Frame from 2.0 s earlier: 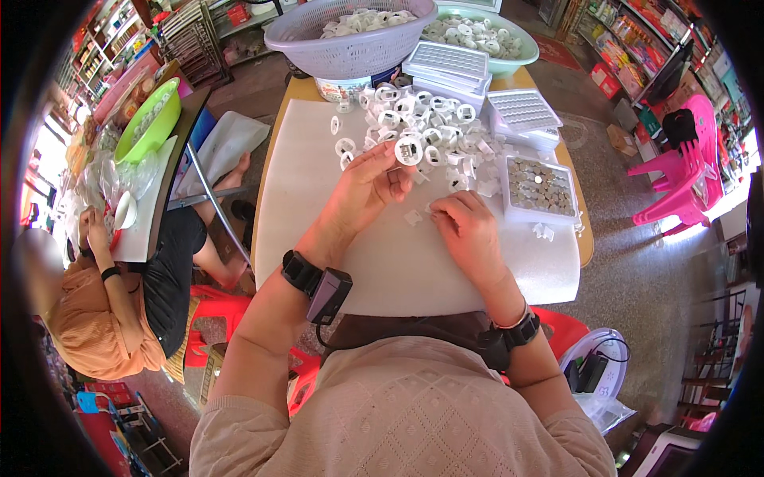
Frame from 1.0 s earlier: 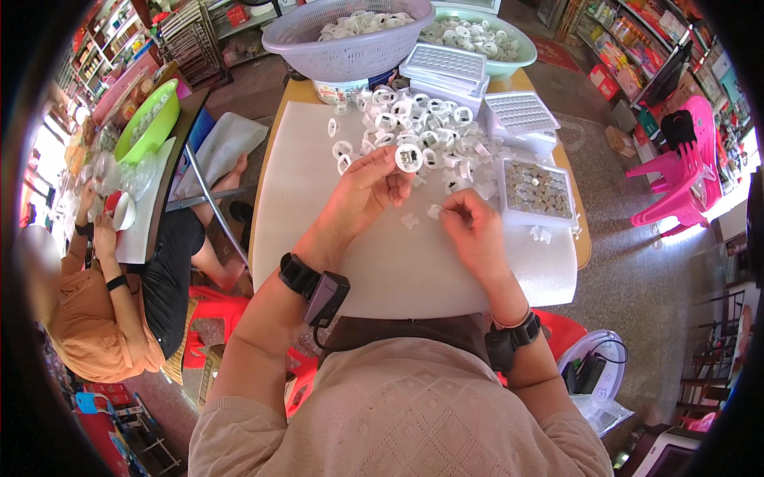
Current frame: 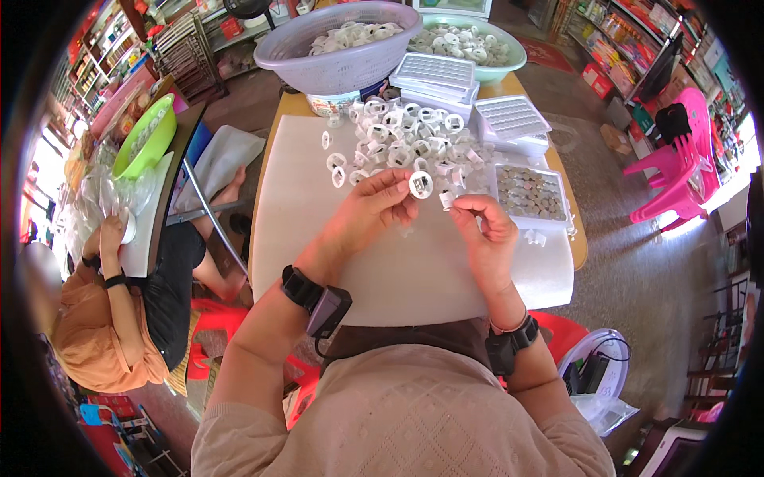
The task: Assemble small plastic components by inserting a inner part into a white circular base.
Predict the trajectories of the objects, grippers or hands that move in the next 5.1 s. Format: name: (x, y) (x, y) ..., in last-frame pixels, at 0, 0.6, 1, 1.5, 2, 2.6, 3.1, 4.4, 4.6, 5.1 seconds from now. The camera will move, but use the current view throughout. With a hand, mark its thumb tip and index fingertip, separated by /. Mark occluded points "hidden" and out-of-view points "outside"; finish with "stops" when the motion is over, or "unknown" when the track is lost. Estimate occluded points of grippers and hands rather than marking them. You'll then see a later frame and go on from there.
white circular plastic base: (420, 185) (431, 203) (428, 204) (430, 203) (430, 206) (430, 205) (430, 211) (429, 206) stops
small white plastic insert: (446, 199) (438, 206) (433, 207) (435, 206) hidden hidden hidden hidden hidden hidden
left hand: (402, 180)/(415, 178) (419, 198)/(429, 198) (416, 199)/(427, 197) (418, 198)/(428, 196) (420, 203)/(430, 199) (423, 211)/(426, 201) (423, 218)/(423, 208) (420, 216)/(426, 203) (417, 215)/(423, 202) (422, 211)/(429, 201)
right hand: (458, 212)/(457, 204) (446, 214)/(447, 207) (446, 215)/(447, 212) (447, 216)/(451, 211) (443, 214)/(449, 202) (437, 216)/(443, 205) (437, 220)/(446, 218) (434, 217)/(437, 204) (433, 216)/(436, 204) (438, 210)/(437, 204)

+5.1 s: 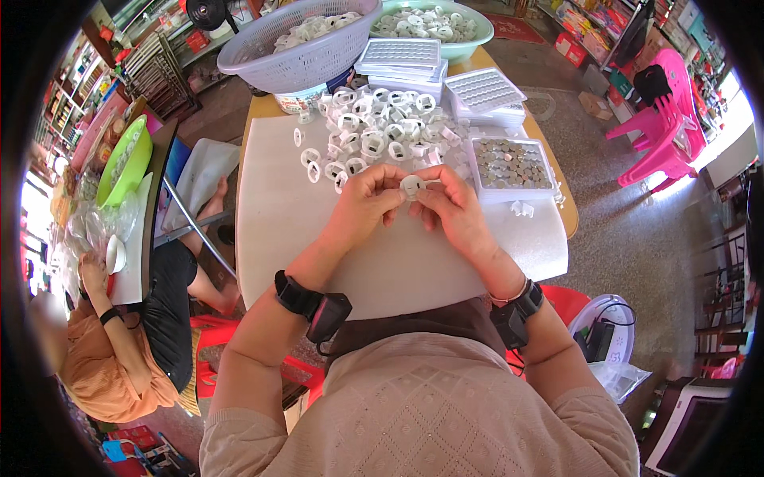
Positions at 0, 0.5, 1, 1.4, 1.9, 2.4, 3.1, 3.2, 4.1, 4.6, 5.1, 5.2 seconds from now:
small white plastic insert: hidden hidden hidden hidden hidden hidden (384, 225) (384, 225) (390, 211) (415, 199) hidden hidden
left hand: (403, 196)/(409, 185) (404, 197)/(411, 184) (402, 199)/(408, 186) (406, 190)/(408, 183) (407, 196)/(407, 189) (402, 179)/(404, 181) (408, 90)/(408, 97) (409, 48)/(409, 47) (380, 207)/(385, 208) (361, 179)/(359, 172) (391, 203)/(398, 187) (393, 194)/(399, 176)
right hand: (419, 193)/(417, 187) (420, 195)/(419, 185) (420, 197)/(421, 185) (419, 194)/(419, 182) (420, 198)/(424, 189) (422, 186)/(415, 180) (408, 199)/(404, 197) (407, 200)/(402, 199) (406, 202)/(403, 192) (417, 194)/(418, 187) stops

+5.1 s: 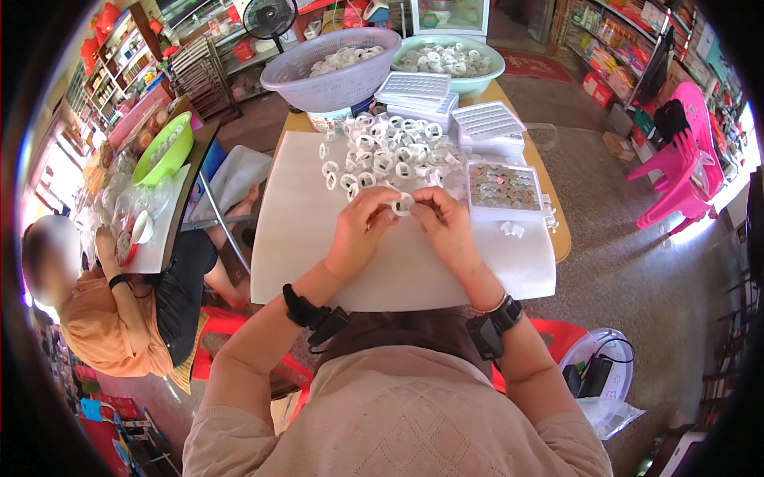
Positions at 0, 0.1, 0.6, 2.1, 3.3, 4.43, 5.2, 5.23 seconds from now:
white circular plastic base: (402, 204) (406, 201) (405, 200) (439, 209) (415, 212) (419, 211) (424, 231) (424, 231)
left hand: (391, 213)/(398, 200) (394, 206)/(401, 191) (395, 198)/(407, 188) (427, 201)/(439, 199) (402, 207)/(422, 200) (406, 207)/(425, 202) (418, 221)/(433, 206) (419, 222)/(434, 208)
right hand: (414, 208)/(413, 203) (417, 206)/(416, 201) (414, 210)/(421, 202) (447, 208)/(447, 207) (500, 199)/(497, 188) (427, 213)/(430, 209) (431, 228)/(431, 217) (432, 229)/(432, 218)

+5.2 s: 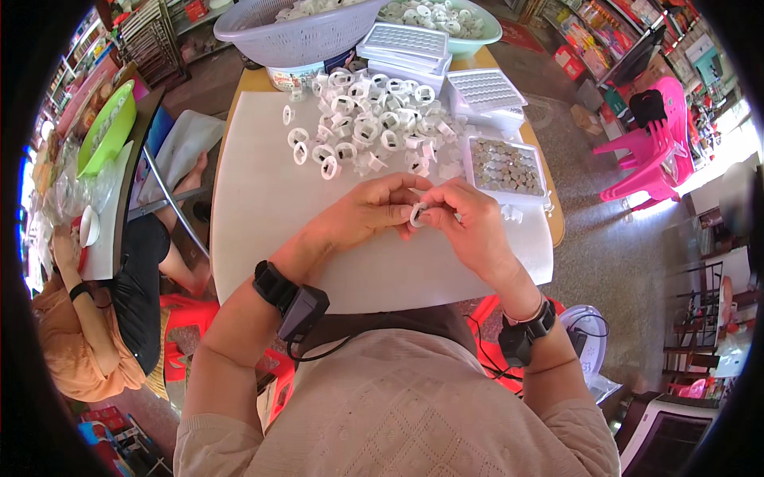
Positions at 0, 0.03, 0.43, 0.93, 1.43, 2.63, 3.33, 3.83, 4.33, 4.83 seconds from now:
white circular plastic base: (418, 215) (418, 215) (416, 210) (415, 206) (414, 204) (390, 178) (377, 142) (389, 148) (397, 155) (400, 164)
small white plastic insert: hidden hidden hidden hidden hidden hidden (403, 190) (407, 205) (412, 220) (427, 209)
left hand: (413, 204)/(427, 184) (414, 206)/(428, 187) (412, 203)/(428, 190) (413, 200)/(427, 188) (413, 195)/(426, 182) (374, 160)/(392, 171) (360, 148)/(378, 146) (368, 146)/(383, 148) (375, 153)/(393, 148) (381, 161)/(396, 156)
right hand: (428, 212)/(429, 200) (429, 213)/(430, 201) (428, 208)/(426, 199) (428, 205)/(426, 191) (421, 210)/(424, 188) (434, 196)/(442, 170) (425, 187)/(426, 176) (405, 194)/(408, 189) (426, 238)/(428, 231) (437, 217)/(434, 210)

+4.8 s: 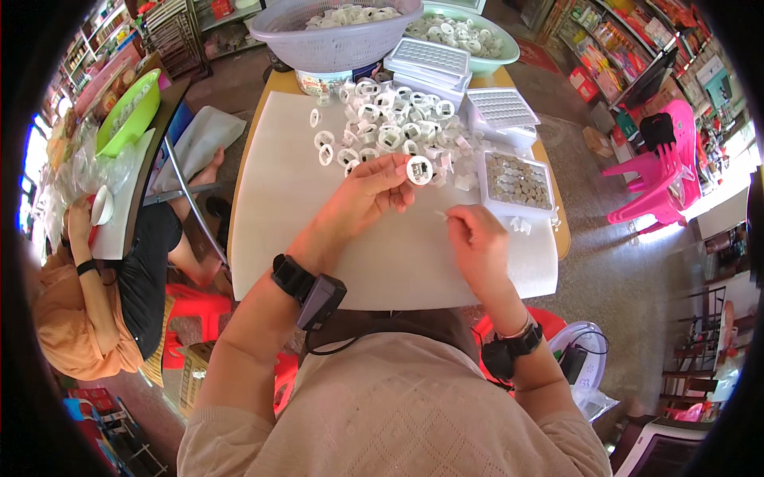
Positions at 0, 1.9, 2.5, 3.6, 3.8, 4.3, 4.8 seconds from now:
white circular plastic base: (419, 171) (431, 196) (434, 195) (425, 197) stops
small white plastic insert: (442, 215) (438, 199) hidden hidden hidden hidden hidden
left hand: (402, 166)/(416, 163) (424, 193)/(432, 190) (422, 190)/(428, 186) (419, 203)/(420, 198) (414, 197)/(415, 192) (417, 199)/(416, 192) (419, 203)/(422, 194)
right hand: (451, 223)/(448, 216) (448, 212)/(449, 198) (439, 203)/(443, 194) (431, 208)/(438, 199) stops

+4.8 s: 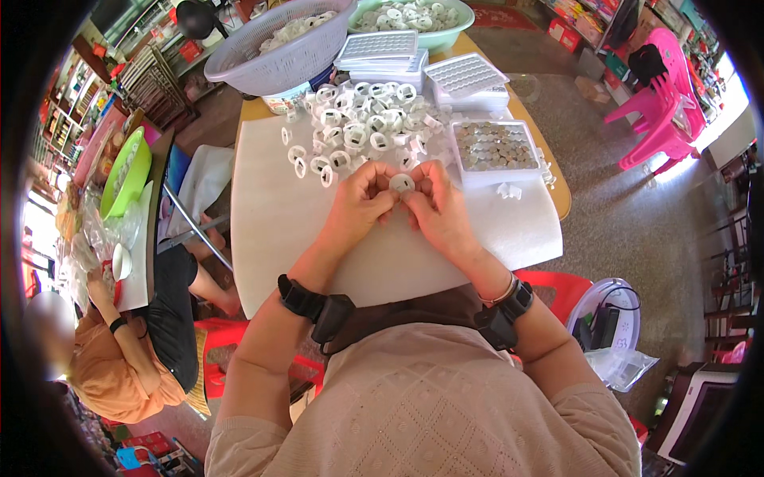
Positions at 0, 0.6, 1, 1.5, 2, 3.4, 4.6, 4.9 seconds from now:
white circular plastic base: (401, 184) (389, 186) (385, 56) hidden hidden hidden hidden hidden
white circular plastic base: hidden hidden hidden hidden (383, 167) (415, 187) (419, 199) (419, 210)
left hand: (397, 193)/(398, 183) (385, 192)/(386, 183) (376, 59)/(377, 53) (342, 140)/(342, 138) (370, 164)/(375, 150) (403, 182)/(415, 176) (411, 194)/(432, 178) (414, 204)/(431, 185)
right hand: (406, 194)/(415, 181) (412, 184)/(414, 182) (405, 194)/(406, 193) (405, 194)/(405, 191) (412, 187)/(414, 181) (533, 145)/(531, 143) (430, 199)/(434, 188) (438, 204)/(443, 186)

